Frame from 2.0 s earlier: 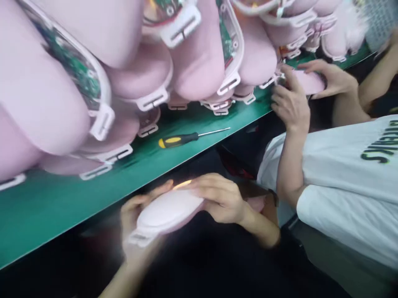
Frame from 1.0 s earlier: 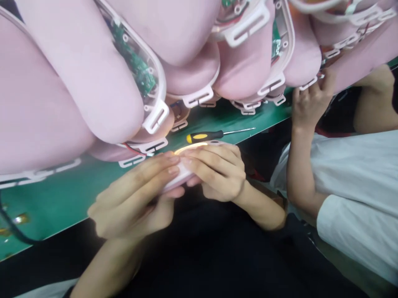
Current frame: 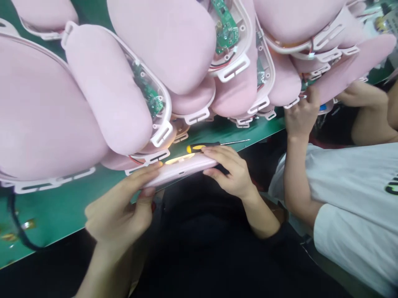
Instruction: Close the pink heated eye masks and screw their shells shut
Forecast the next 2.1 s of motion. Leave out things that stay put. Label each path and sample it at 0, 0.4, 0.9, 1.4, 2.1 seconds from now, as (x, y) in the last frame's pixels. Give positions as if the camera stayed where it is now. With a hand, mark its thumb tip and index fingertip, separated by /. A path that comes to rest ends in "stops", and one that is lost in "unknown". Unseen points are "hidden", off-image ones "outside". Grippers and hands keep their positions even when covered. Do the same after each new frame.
pink eye mask with plastic shell: (182, 171) (193, 167) (193, 165) (181, 170) (176, 168)
left hand: (156, 181)/(160, 166) (181, 173)/(185, 165) (181, 171)/(182, 160) (163, 176)/(179, 165) (168, 173)/(169, 162)
right hand: (198, 174)/(197, 154) (195, 176)/(195, 163) (194, 169)/(195, 158) (176, 175)/(180, 165) (177, 173)/(177, 162)

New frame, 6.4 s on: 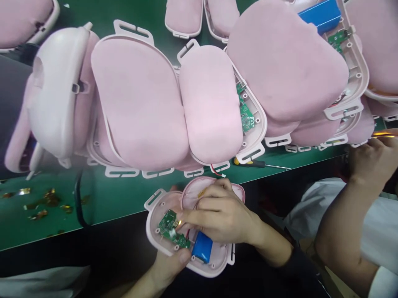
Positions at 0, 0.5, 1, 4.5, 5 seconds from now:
pink eye mask with plastic shell: (192, 230) (188, 229) (185, 224) (195, 242) (194, 234)
right hand: (185, 220)/(176, 218) (179, 226)/(181, 225) (180, 227)/(189, 226) (191, 206)/(197, 211) (209, 209)/(213, 181)

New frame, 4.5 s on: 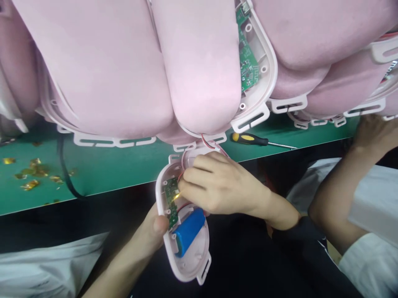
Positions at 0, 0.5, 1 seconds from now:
pink eye mask with plastic shell: (185, 217) (186, 209) (198, 205)
right hand: (182, 182)/(189, 187) (203, 186)/(208, 158) (210, 194)/(222, 165)

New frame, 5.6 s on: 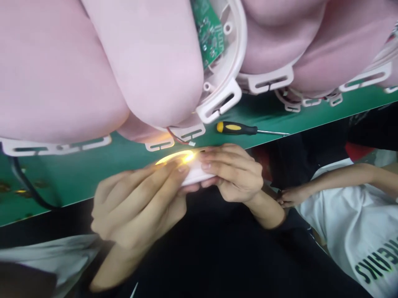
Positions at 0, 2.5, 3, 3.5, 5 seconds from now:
pink eye mask with plastic shell: hidden hidden (168, 223) (120, 216) (154, 205)

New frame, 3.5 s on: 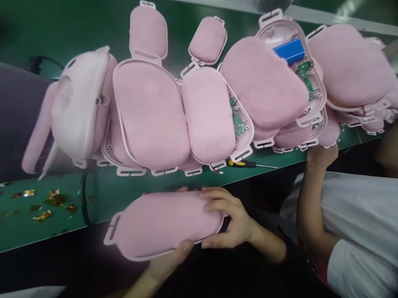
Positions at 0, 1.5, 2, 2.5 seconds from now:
pink eye mask with plastic shell: (167, 223) (183, 220) (180, 218) (184, 225)
right hand: (198, 252)/(203, 213) (176, 219)/(181, 219) (175, 223)/(185, 224) (180, 218)/(178, 228)

